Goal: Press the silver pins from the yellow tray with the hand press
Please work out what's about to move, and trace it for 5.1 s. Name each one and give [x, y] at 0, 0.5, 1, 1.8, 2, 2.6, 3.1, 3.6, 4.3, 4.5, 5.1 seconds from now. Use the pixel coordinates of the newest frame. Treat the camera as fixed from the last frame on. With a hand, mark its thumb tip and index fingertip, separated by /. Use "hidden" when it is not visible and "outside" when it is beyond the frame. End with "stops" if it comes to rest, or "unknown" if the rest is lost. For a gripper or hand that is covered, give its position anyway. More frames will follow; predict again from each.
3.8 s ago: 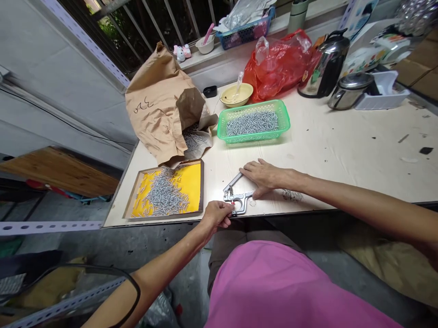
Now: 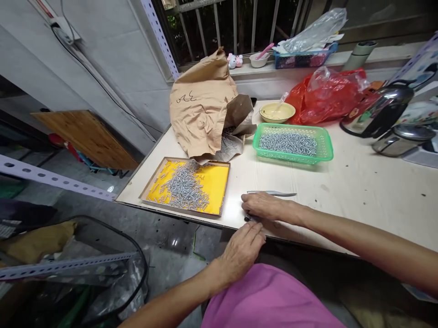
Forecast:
metal hand press pliers: [264, 200] [264, 200] [261, 197] [260, 204] [259, 206] [259, 205] [258, 205] [258, 208] [259, 210] stops
silver pin: hidden hidden hidden [247, 197] [247, 201] [249, 209] [250, 210] [250, 216] [250, 219] stops
left hand: [261, 241]/[264, 238] [257, 236]/[263, 235] [258, 237]/[263, 238] [249, 200]/[248, 203] [250, 201]/[247, 206] [252, 207]/[246, 214] [251, 212]/[247, 217] [254, 217]/[247, 221] [254, 220]/[249, 224] [253, 220]/[248, 224] [258, 220]/[248, 223]
right hand: [251, 211]/[251, 214] [249, 209]/[249, 211] [238, 212]/[232, 212] [281, 201]/[275, 199] [281, 214]/[275, 212] [282, 214]/[276, 212] [285, 214]/[276, 212] [283, 215]/[279, 216] [276, 221]/[273, 187] [277, 221]/[273, 189] [281, 220]/[276, 196]

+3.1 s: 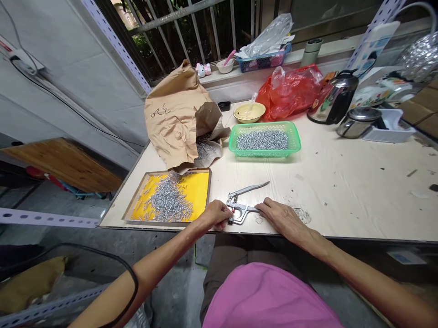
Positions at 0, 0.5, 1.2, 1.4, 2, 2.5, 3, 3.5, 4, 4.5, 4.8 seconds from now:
metal hand press pliers: [241, 207] [241, 209] [243, 212] [243, 211] [244, 212] [248, 211] [260, 204] [259, 208] [240, 207] [240, 214] [240, 209]
silver pin: [232, 213] [232, 219] [233, 223] [233, 221] [234, 223] hidden hidden hidden hidden hidden hidden
left hand: [234, 214]/[230, 221] [237, 220]/[230, 225] [237, 222]/[232, 227] [236, 223]/[232, 227] [240, 221]/[231, 227] [243, 212]/[242, 208] [258, 216]/[259, 199] [258, 213]/[254, 211] [274, 229]/[275, 216] [281, 239]/[275, 221] [225, 210]/[226, 212]
right hand: [265, 211]/[257, 210] [263, 212]/[261, 214] [258, 220]/[252, 187] [260, 219]/[253, 188] [261, 217]/[254, 195] [261, 216]/[261, 203] [267, 216]/[266, 200] [263, 210]/[267, 214] [263, 194]/[261, 192] [261, 195]/[256, 190] [255, 218]/[250, 207]

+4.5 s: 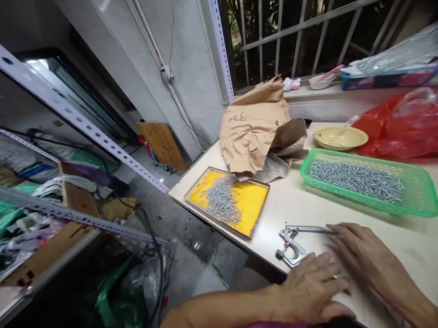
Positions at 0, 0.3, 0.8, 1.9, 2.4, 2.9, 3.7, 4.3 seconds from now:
metal hand press pliers: [296, 246] [299, 241] [299, 239] hidden hidden [303, 240] [300, 229] [301, 228]
left hand: [358, 318]/[351, 286] [281, 233]/[280, 235] [281, 236]/[278, 238] [211, 173]/[212, 174] [208, 173]/[208, 173] [211, 172]/[212, 173] [290, 224]/[287, 227] [297, 225]/[285, 228]
right hand: [336, 241]/[327, 229] [319, 264]/[314, 246] [331, 262]/[313, 243] unknown

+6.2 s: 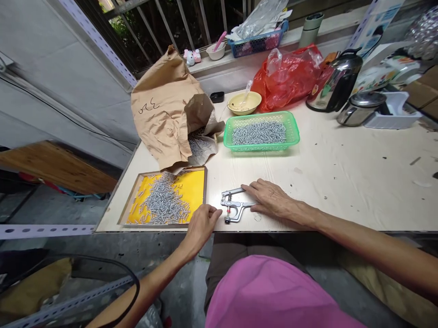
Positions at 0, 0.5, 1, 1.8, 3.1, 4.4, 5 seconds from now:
metal hand press pliers: [236, 204] [248, 207] [247, 204] [229, 213] [237, 200] [235, 183] [234, 184]
silver pin: hidden hidden hidden hidden [211, 206] [224, 217] [231, 210]
left hand: [220, 210]/[218, 216] [252, 218]/[245, 198] [249, 209]/[245, 205] [170, 186]/[173, 186] [214, 208]/[212, 209] [228, 218]/[224, 218] [234, 212]/[230, 212]
right hand: [251, 207]/[242, 190] [255, 211]/[246, 192] [251, 206]/[255, 209] [247, 211]/[237, 200] [256, 199]/[251, 201] [260, 171]/[259, 167] [284, 186]/[280, 188]

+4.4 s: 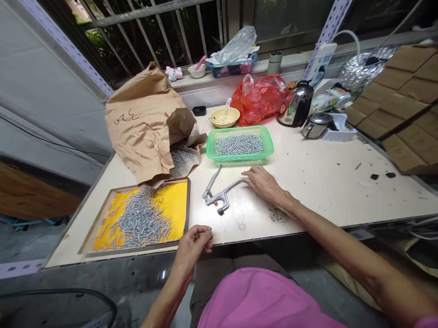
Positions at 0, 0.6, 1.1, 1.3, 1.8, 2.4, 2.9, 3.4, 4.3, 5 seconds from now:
metal hand press pliers: [220, 194] [219, 195] [219, 195] [220, 198] [227, 212] [228, 213] [228, 215] [229, 218] [227, 220] [230, 222]
silver pin: [210, 231] [217, 222] [210, 215] [212, 211] [217, 221] [220, 223] [220, 226] [220, 229] [220, 232] [219, 233]
left hand: [214, 230]/[211, 231] [221, 223]/[216, 224] [213, 212]/[209, 214] [215, 207]/[212, 211] [220, 215]/[218, 222] [224, 218]/[219, 227] [222, 224]/[220, 228] [223, 229]/[220, 233] [223, 235]/[219, 238] [224, 234]/[219, 237]
right hand: [244, 180]/[242, 176] [266, 193]/[262, 196] [243, 166]/[237, 167] [238, 195]/[233, 194] [251, 214]/[245, 215] [254, 215]/[245, 217] [248, 215]/[245, 215] [246, 195]/[242, 196] [241, 188]/[240, 192] [245, 214]/[247, 206]

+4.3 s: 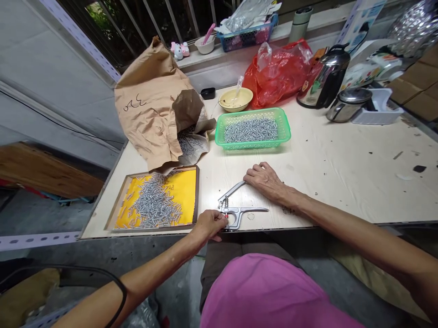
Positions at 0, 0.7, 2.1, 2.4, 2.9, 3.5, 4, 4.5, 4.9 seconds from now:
metal hand press pliers: [235, 209] [237, 211] [237, 192] [223, 198] [228, 201] [229, 201] [237, 203] [235, 203] [234, 201]
left hand: [230, 223]/[226, 225] [231, 222]/[226, 225] [238, 196]/[236, 190] [244, 210]/[246, 199] [228, 214]/[230, 205] [217, 214]/[215, 219] [215, 146]/[214, 142] [160, 194]/[164, 194] [164, 191]/[166, 193]
right hand: [249, 178]/[249, 181] [253, 205]/[255, 196] [237, 195]/[242, 190] [245, 187]/[243, 182] [243, 195]/[240, 191] [243, 202]/[238, 201] [255, 205]/[245, 200] [250, 206]/[244, 200] [249, 206]/[245, 200]

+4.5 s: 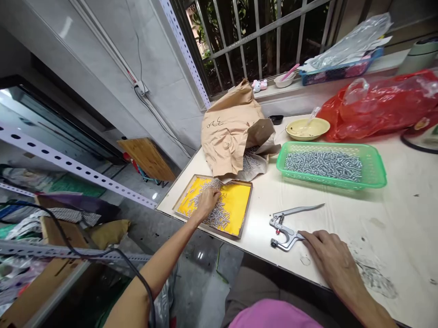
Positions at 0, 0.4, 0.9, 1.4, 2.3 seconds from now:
silver pin: hidden hidden [246, 205] [277, 230] [277, 235]
left hand: [218, 193]/[220, 195] [221, 193]/[221, 195] [247, 204]/[246, 207] [278, 228]/[274, 232] [279, 234]/[277, 239]

